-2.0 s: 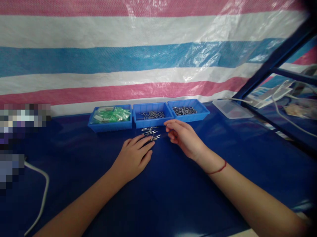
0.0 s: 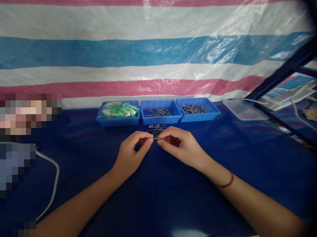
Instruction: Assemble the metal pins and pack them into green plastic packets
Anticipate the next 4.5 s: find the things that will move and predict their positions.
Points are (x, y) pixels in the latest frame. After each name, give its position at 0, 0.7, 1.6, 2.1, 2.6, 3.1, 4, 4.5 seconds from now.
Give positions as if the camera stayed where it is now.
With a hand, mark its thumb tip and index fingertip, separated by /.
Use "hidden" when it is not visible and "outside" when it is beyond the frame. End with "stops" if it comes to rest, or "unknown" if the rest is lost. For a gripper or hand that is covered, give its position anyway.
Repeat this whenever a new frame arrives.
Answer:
silver metal pin: (156, 139) (165, 127) hidden hidden hidden hidden hidden hidden
silver metal pin: hidden hidden (159, 136) (157, 138) (156, 137) (153, 139) (195, 107) hidden
left hand: (151, 141)/(152, 139) (152, 143)/(154, 137) (150, 141)/(154, 140) (150, 140)/(155, 137) (152, 143)/(157, 139) (153, 143)/(153, 140) (153, 145)/(155, 142) (154, 149)/(159, 146)
right hand: (160, 143)/(158, 142) (172, 124)/(173, 134) (175, 123)/(172, 123) (159, 141)/(157, 138) (160, 139)/(158, 139) (161, 139)/(158, 139) (200, 105)/(198, 107) (168, 135)/(163, 128)

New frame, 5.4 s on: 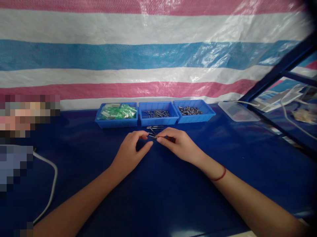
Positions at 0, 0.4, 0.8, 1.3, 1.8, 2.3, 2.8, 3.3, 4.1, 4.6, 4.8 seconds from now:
silver metal pin: (153, 137) (154, 141) (154, 140) (154, 139) (189, 110) hidden hidden hidden hidden hidden hidden
silver metal pin: hidden hidden hidden hidden hidden hidden hidden (152, 138) (153, 140) (159, 123) (189, 107)
left hand: (150, 143)/(148, 137) (150, 143)/(150, 143) (150, 143)/(151, 142) (150, 143)/(151, 142) (152, 145)/(155, 134) (147, 140)/(148, 141) (151, 143)/(152, 144) (147, 139)/(148, 141) (153, 144)/(153, 143) (153, 145)/(154, 137) (155, 149)/(159, 146)
right hand: (158, 139)/(155, 140) (155, 144)/(152, 145) (158, 143)/(156, 143) (157, 141)/(161, 143) (194, 111)/(190, 111) (174, 123)/(170, 125) (153, 153)/(152, 152) (157, 139)/(156, 139) (157, 143)/(154, 141) (162, 130)/(160, 132) (188, 111)/(184, 111)

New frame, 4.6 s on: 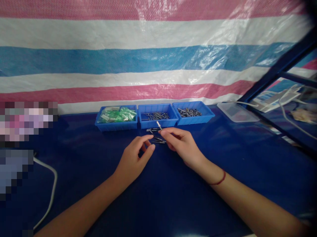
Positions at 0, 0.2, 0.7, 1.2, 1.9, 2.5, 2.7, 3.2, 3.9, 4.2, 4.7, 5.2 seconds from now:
silver metal pin: (159, 126) (189, 109) hidden hidden hidden hidden hidden hidden hidden hidden hidden hidden
silver metal pin: hidden hidden hidden hidden hidden (155, 144) (153, 143) (153, 142) (152, 142) (152, 132) hidden hidden
left hand: (153, 148)/(154, 139) (155, 152)/(159, 149) (152, 149)/(158, 140) (152, 147)/(156, 136) (152, 145)/(155, 136) (152, 146)/(151, 148) (149, 144)/(149, 145) (151, 145)/(152, 146) (152, 146)/(154, 144) (151, 145)/(153, 137) (151, 154)/(155, 145) (152, 150)/(152, 151)
right hand: (162, 133)/(160, 135) (187, 113)/(183, 113) (169, 129)/(166, 129) (160, 139)/(153, 135) (160, 139)/(153, 137) (160, 146)/(154, 142) (158, 146)/(155, 143) (156, 144)/(155, 144) (157, 144)/(156, 142) (160, 138)/(158, 141) (194, 112)/(189, 113) (169, 130)/(165, 135)

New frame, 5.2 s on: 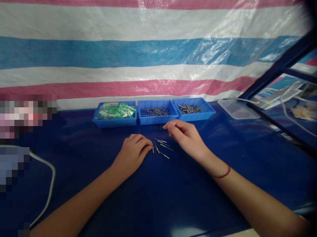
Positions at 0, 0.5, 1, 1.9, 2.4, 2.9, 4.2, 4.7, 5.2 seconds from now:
silver metal pin: (154, 146) (153, 144) (152, 141) (149, 140) hidden hidden hidden hidden hidden
silver metal pin: hidden (152, 148) (152, 148) (152, 148) (152, 148) (153, 138) (151, 141) (161, 121) hidden
left hand: (151, 147)/(152, 148) (149, 144)/(150, 146) (150, 143)/(150, 145) (149, 143)/(147, 141) (156, 153)/(151, 149) (148, 142)/(147, 145) (151, 144)/(151, 144) (153, 147)/(153, 137) (156, 154)/(160, 153)
right hand: (168, 126)/(165, 132) (162, 139)/(157, 141) (154, 143)/(153, 143) (156, 142)/(153, 145) (192, 110)/(187, 112) (163, 133)/(160, 135) (158, 142)/(155, 142) (165, 128)/(162, 130) (181, 112)/(175, 114)

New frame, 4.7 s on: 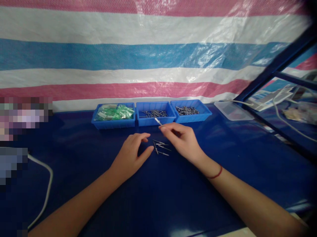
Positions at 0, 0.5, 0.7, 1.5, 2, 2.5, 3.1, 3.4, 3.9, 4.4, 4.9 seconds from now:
silver metal pin: (156, 148) (155, 145) (154, 144) (152, 139) (153, 141) (151, 142) (149, 136) (185, 106) hidden hidden hidden
left hand: (151, 148)/(151, 138) (154, 155)/(158, 154) (154, 152)/(156, 152) (146, 143)/(148, 142) (152, 148)/(153, 147) (152, 147)/(152, 146) (150, 147)/(148, 133) (156, 157)/(164, 151) (156, 156)/(158, 155) (147, 145)/(151, 142) (148, 144)/(151, 142)
right hand: (163, 129)/(160, 131) (178, 113)/(172, 115) (170, 122)/(166, 127) (158, 139)/(158, 140) (155, 143)/(155, 144) (155, 144)/(153, 144) (156, 140)/(153, 142) (186, 111)/(180, 112) (174, 122)/(170, 124) (162, 141)/(156, 138) (155, 140)/(155, 142)

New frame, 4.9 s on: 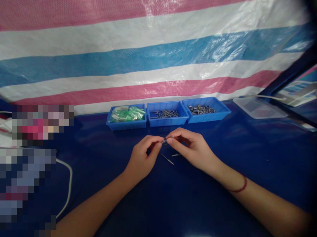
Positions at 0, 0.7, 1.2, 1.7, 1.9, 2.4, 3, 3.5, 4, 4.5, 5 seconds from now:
silver metal pin: (165, 140) (160, 142) (182, 114) hidden hidden hidden hidden hidden hidden hidden hidden
silver metal pin: (168, 159) (168, 159) (168, 159) (172, 155) (170, 152) (164, 149) (166, 144) (167, 140) (169, 133) hidden hidden
silver metal pin: (172, 143) (172, 143) (172, 143) (172, 143) (172, 143) (172, 143) (172, 143) (172, 143) (172, 143) (172, 143) (167, 147)
left hand: (161, 145)/(164, 142) (162, 146)/(163, 143) (162, 148)/(165, 140) (165, 154)/(167, 156) (163, 150)/(164, 153) (160, 146)/(160, 141) (162, 145)/(164, 145) (160, 143)/(162, 142) (161, 144)/(161, 136) (175, 166)/(181, 154) (172, 160)/(173, 157)
right hand: (168, 140)/(168, 142) (168, 143)/(166, 144) (182, 122)/(177, 123) (189, 119)/(185, 121) (174, 135)/(171, 137) (167, 151)/(164, 152) (167, 149)/(165, 152) (170, 142)/(171, 144) (175, 132)/(175, 138) (189, 117)/(187, 119) (174, 149)/(173, 151)

